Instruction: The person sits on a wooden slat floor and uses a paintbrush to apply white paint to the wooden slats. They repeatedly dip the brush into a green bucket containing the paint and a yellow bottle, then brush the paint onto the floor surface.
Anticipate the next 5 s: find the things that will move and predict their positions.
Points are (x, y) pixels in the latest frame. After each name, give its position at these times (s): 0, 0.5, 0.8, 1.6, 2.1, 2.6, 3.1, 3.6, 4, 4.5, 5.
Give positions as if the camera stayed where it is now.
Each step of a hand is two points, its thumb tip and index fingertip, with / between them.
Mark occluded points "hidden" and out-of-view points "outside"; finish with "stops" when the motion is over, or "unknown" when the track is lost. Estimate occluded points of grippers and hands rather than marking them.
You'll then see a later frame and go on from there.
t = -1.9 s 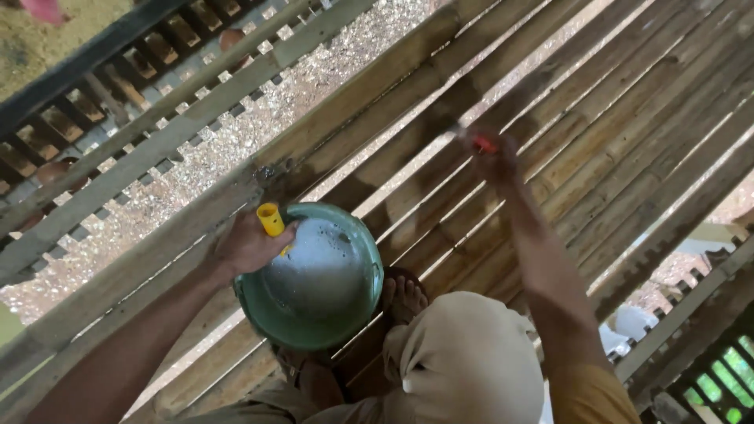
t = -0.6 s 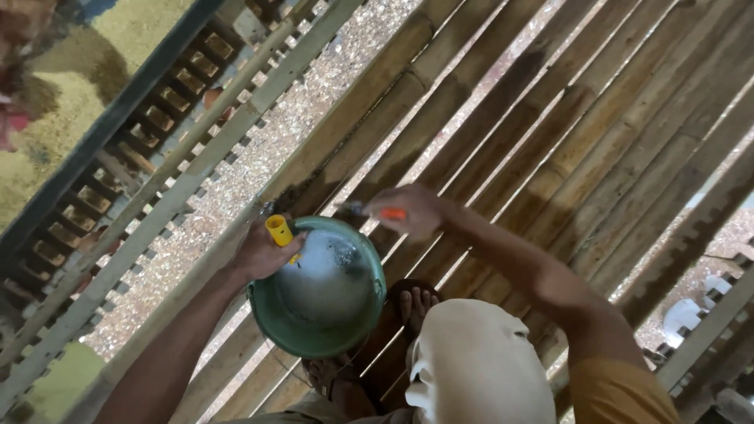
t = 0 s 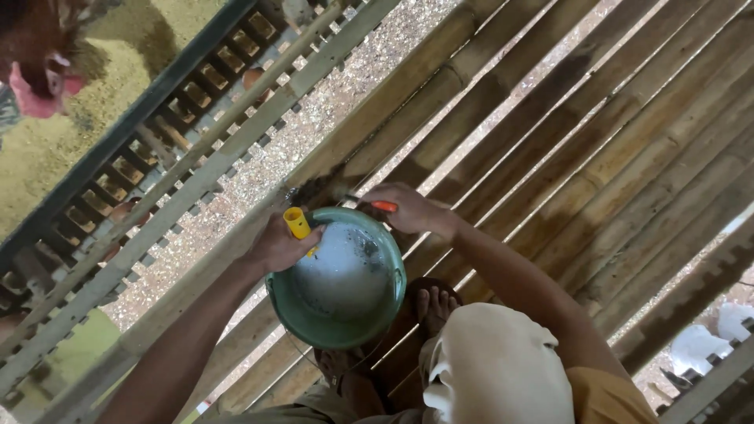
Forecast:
green plastic bucket: (337, 279) (330, 281) (327, 282) (320, 293) (323, 300) (303, 324) (284, 357) (259, 386) (281, 375) (284, 379) (278, 386)
paintbrush with orange-tipped handle: (363, 201) (369, 219) (343, 261) (343, 253) (341, 257) (334, 285) (320, 329) (272, 377) (285, 378) (337, 320) (330, 284)
yellow tube-handled tool: (298, 225) (285, 232) (285, 234) (265, 261) (264, 286) (260, 292) (259, 305) (228, 341) (242, 335) (233, 348) (264, 327)
left hand: (325, 237)/(312, 237) (308, 242)/(297, 244) (305, 244)/(298, 246) (292, 260)/(286, 263) (288, 289)/(282, 291) (276, 295)/(269, 292) (263, 322)/(267, 312) (236, 351)/(240, 348) (255, 344)/(252, 329) (252, 359)/(246, 337) (273, 346)/(274, 329)
right hand: (381, 215)/(356, 203) (368, 223)/(362, 220) (340, 266)/(351, 266) (343, 254)/(347, 246) (342, 262)/(347, 252) (335, 284)/(340, 278) (319, 331)/(330, 316) (268, 390)/(265, 381) (272, 384)/(286, 385) (340, 314)/(338, 311) (329, 291)/(324, 283)

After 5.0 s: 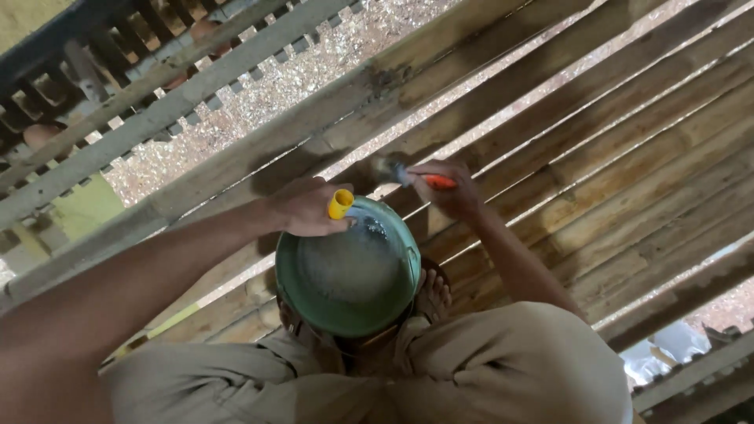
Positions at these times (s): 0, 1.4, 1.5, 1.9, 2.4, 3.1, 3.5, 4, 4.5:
paintbrush with orange-tipped handle: (413, 177) (435, 124) (457, 109) (420, 124) (460, 147) (394, 188) (453, 166) (499, 124) (395, 163)
yellow tube-handled tool: (341, 205) (323, 216) (324, 214) (326, 217) (324, 215) (322, 214) (324, 212) (334, 211) (334, 210)
left hand: (352, 225)/(348, 211) (338, 230)/(330, 221) (341, 229)/(331, 221) (345, 235)/(336, 224) (340, 232)/(332, 222) (338, 233)/(333, 220) (341, 230)/(332, 220) (350, 228)/(342, 220) (351, 231)/(342, 220)
right hand: (410, 184)/(408, 175) (451, 116)/(452, 110) (470, 103)/(469, 100) (438, 112)/(435, 118) (462, 156)/(460, 144) (388, 200)/(388, 194) (445, 174)/(459, 151) (494, 130)/(496, 125) (397, 161)/(394, 161)

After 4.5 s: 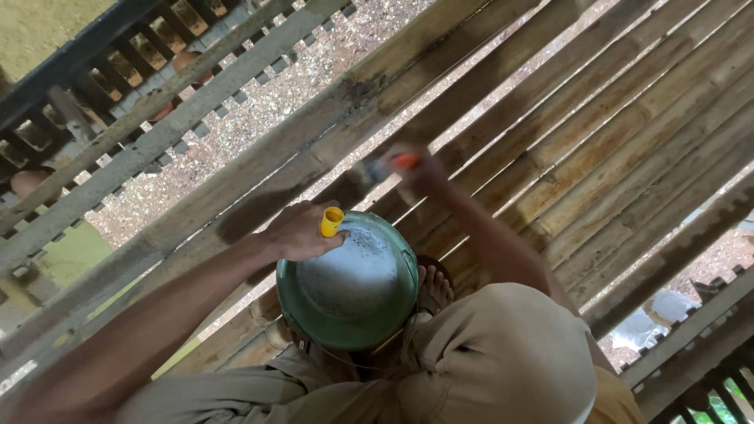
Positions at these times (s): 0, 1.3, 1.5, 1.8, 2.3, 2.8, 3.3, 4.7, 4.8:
green plastic bucket: (348, 281) (349, 281) (347, 281) (346, 280) (346, 279) (346, 279) (346, 278) (337, 272) (329, 267)
paintbrush with orange-tipped handle: (384, 168) (358, 161) (364, 149) (403, 125) (341, 166) (389, 136) (413, 110) (425, 108) (423, 112)
yellow tube-handled tool: (331, 221) (337, 221) (341, 219) (339, 218) (340, 217) (340, 216) (340, 215) (327, 209) (325, 203)
left hand: (350, 239)/(340, 230) (349, 239)/(343, 231) (354, 237)/(347, 229) (353, 236)/(346, 227) (354, 233)/(346, 225) (357, 234)/(348, 226) (354, 231)/(346, 224) (338, 227)/(327, 221) (338, 225)/(322, 217)
right hand: (386, 167)/(383, 167) (365, 164)/(355, 158) (361, 158)/(360, 149) (405, 127)/(401, 125) (332, 173)/(333, 169) (384, 140)/(385, 131) (408, 111)/(409, 109) (418, 104)/(420, 108) (413, 118)/(419, 115)

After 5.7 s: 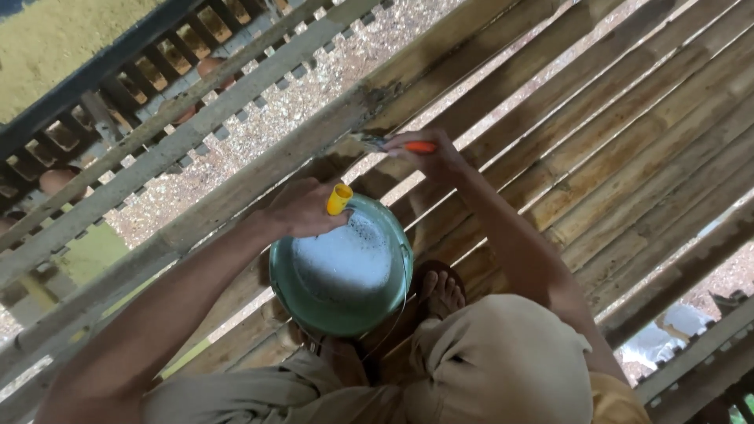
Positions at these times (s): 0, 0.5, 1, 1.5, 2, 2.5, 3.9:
paintbrush with orange-tipped handle: (390, 145) (382, 143) (389, 130) (408, 117) (417, 127) (389, 138) (401, 132)
right hand: (385, 158)/(382, 148) (381, 154)/(378, 149) (385, 142)/(380, 137) (400, 130)/(399, 124) (423, 134)/(412, 132) (399, 157)/(385, 150) (398, 142)/(396, 130)

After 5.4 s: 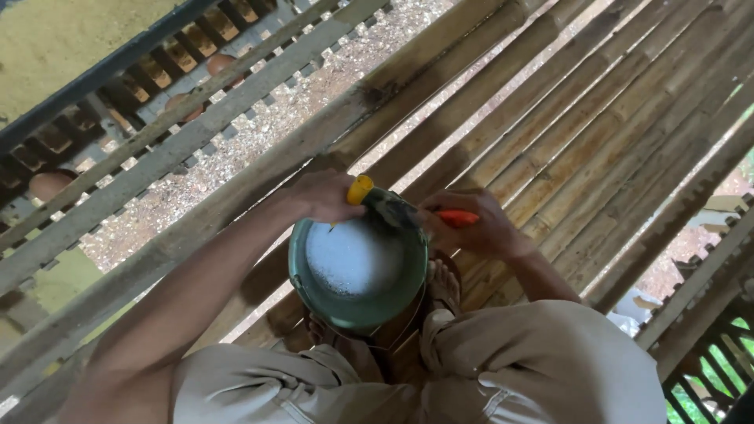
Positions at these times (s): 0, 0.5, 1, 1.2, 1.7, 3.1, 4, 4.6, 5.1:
paintbrush with orange-tipped handle: (423, 216) (411, 151) (442, 102) (387, 149) (464, 87) (406, 146) (393, 213) (392, 116) (379, 96)
yellow tube-handled tool: (359, 190) (349, 191) (341, 194) stops
left hand: (373, 214)/(354, 202) (361, 206)/(350, 191) (357, 204)/(344, 195) stops
right hand: (418, 220)/(420, 217) (415, 154)/(414, 143) (436, 109)/(436, 110) (385, 163)/(385, 159) (456, 89)/(460, 87) (409, 147)/(406, 142) (387, 225)/(388, 219) (405, 110)/(406, 103) (390, 108)/(380, 98)

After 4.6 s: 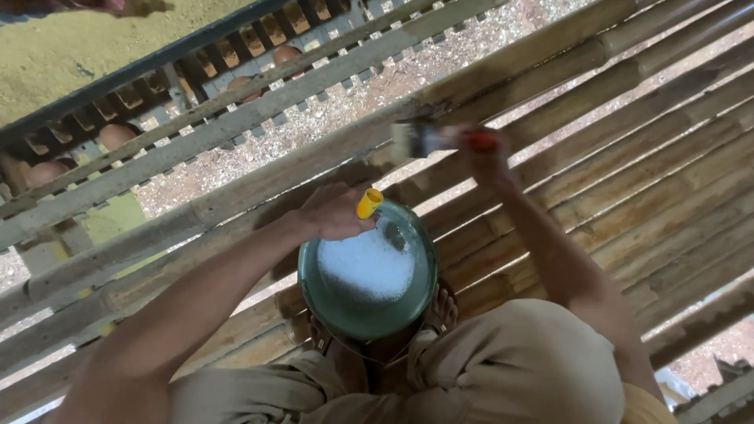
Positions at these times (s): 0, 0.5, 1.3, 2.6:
paintbrush with orange-tipped handle: (442, 139) (434, 116) (423, 100) (399, 112)
right hand: (456, 137)/(459, 129) (443, 130)/(435, 118) (415, 113)/(415, 108) (388, 117)/(391, 120)

